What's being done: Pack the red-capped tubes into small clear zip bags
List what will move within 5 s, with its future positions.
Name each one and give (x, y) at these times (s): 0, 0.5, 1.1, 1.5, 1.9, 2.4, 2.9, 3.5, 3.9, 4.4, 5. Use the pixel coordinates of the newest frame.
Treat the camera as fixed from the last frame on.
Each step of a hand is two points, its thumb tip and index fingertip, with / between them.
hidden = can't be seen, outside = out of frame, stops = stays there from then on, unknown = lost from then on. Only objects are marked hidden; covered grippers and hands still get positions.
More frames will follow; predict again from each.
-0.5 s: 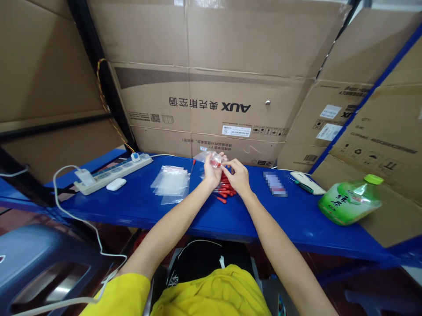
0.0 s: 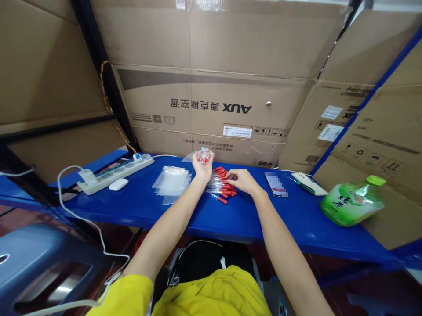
small clear zip bag: (199, 156) (201, 157) (214, 161) (207, 160) (200, 158) (200, 159) (212, 161) (212, 160) (199, 159) (197, 158) (215, 161)
red-capped tube: (222, 179) (225, 162) (221, 165) hidden hidden hidden hidden hidden hidden hidden hidden
red-capped tube: hidden hidden hidden hidden (226, 180) (227, 159) (219, 166) (217, 165) hidden hidden hidden
red-capped tube: hidden hidden hidden hidden hidden hidden hidden hidden (219, 191) (228, 169) (226, 163)
left hand: (198, 151)/(201, 152) (200, 151)/(204, 151) (220, 156)/(223, 157) (209, 154)/(213, 154) (199, 153)/(203, 152) (199, 153)/(203, 153) (217, 157)/(221, 158) (217, 157)/(220, 156) (200, 154)/(201, 155) (197, 153)/(199, 153) (220, 158)/(223, 156)
right hand: (226, 182)/(226, 180) (233, 164)/(233, 164) (228, 168)/(225, 166) (229, 172)/(227, 169) (229, 182)/(229, 183) (236, 161)/(236, 162) (221, 170)/(220, 168) (222, 170)/(222, 170) (224, 193)/(228, 189) (233, 170)/(236, 170) (232, 165)/(231, 164)

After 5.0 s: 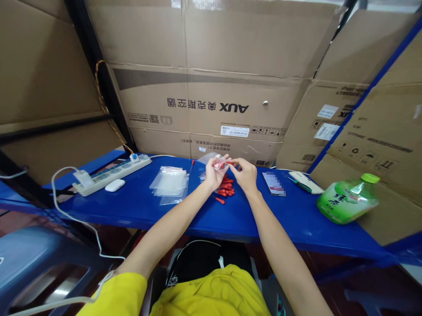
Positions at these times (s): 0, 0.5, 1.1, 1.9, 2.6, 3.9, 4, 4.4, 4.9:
small clear zip bag: (212, 161) (216, 160) (218, 162) (241, 168) (233, 167) (229, 171) stops
left hand: (218, 158)/(220, 156) (223, 160)/(226, 155) (221, 158)/(223, 159) (221, 149)/(224, 149) (227, 152)/(225, 155) (235, 157)/(233, 159) stops
right hand: (229, 165)/(229, 163) (231, 165)/(233, 160) (230, 165)/(232, 166) (251, 153)/(252, 155) (243, 155)/(246, 156) (234, 161)/(234, 162) (234, 161)/(234, 163) (234, 161)/(234, 162) (236, 158)/(239, 156)

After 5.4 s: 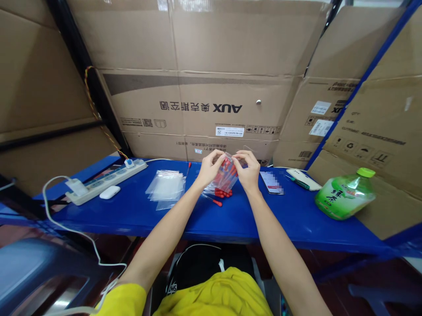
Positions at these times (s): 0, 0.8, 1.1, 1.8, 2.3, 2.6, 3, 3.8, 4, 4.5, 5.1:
right hand: (234, 158)/(233, 158) (233, 158)/(231, 157) (234, 159)/(233, 156) (229, 160)/(229, 159) (226, 163)/(226, 162) (229, 161)/(228, 162) stops

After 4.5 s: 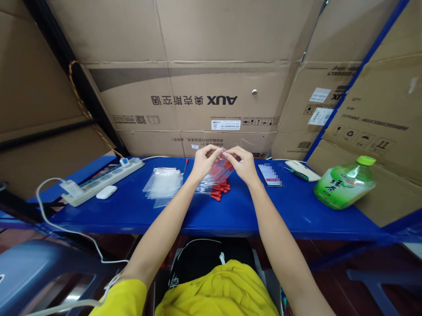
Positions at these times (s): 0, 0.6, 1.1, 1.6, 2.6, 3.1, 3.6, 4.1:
right hand: (224, 155)/(224, 156) (225, 155)/(229, 147) (225, 154)/(226, 158) (225, 155)/(226, 158) (229, 152)/(231, 155) (226, 156)/(226, 156) stops

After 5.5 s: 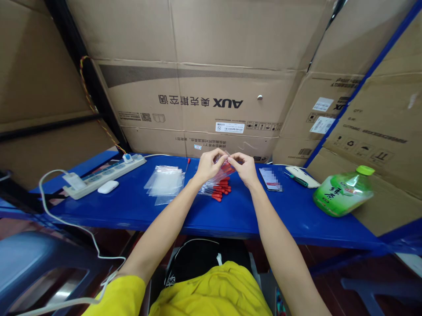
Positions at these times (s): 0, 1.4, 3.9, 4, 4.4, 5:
small clear zip bag: (222, 169) (219, 171) (243, 183) (244, 183) (248, 185) (248, 185)
small clear zip bag: (166, 180) (166, 180) hidden hidden (183, 184) (219, 157)
right hand: (227, 158)/(228, 162) (231, 155)/(235, 163) (243, 167)/(243, 165) (243, 167)/(243, 165) (235, 160)/(233, 159) (225, 159)/(225, 160)

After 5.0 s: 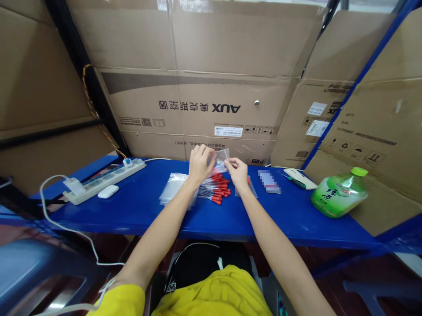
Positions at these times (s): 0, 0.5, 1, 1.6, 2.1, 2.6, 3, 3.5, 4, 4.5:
small clear zip bag: (218, 161) (217, 163) (219, 164) (219, 165) (221, 162) (223, 160) (218, 157) (209, 163) (208, 161) (210, 160)
left hand: (216, 156)/(215, 157) (220, 159)/(218, 167) (221, 162)/(220, 167) (219, 164)/(218, 169) (222, 165)/(221, 168) (225, 165)/(224, 167) (215, 151)/(224, 155) (205, 151)/(214, 154) (214, 154)/(218, 157) (215, 157)/(218, 157)
right hand: (224, 162)/(224, 163) (219, 165)/(217, 164) (222, 164)/(220, 168) (224, 167)/(224, 169) (222, 166)/(225, 160) (230, 163)/(226, 162) (223, 164)/(225, 159) (220, 168)/(221, 160) (220, 169)/(214, 167) (219, 168)/(213, 165)

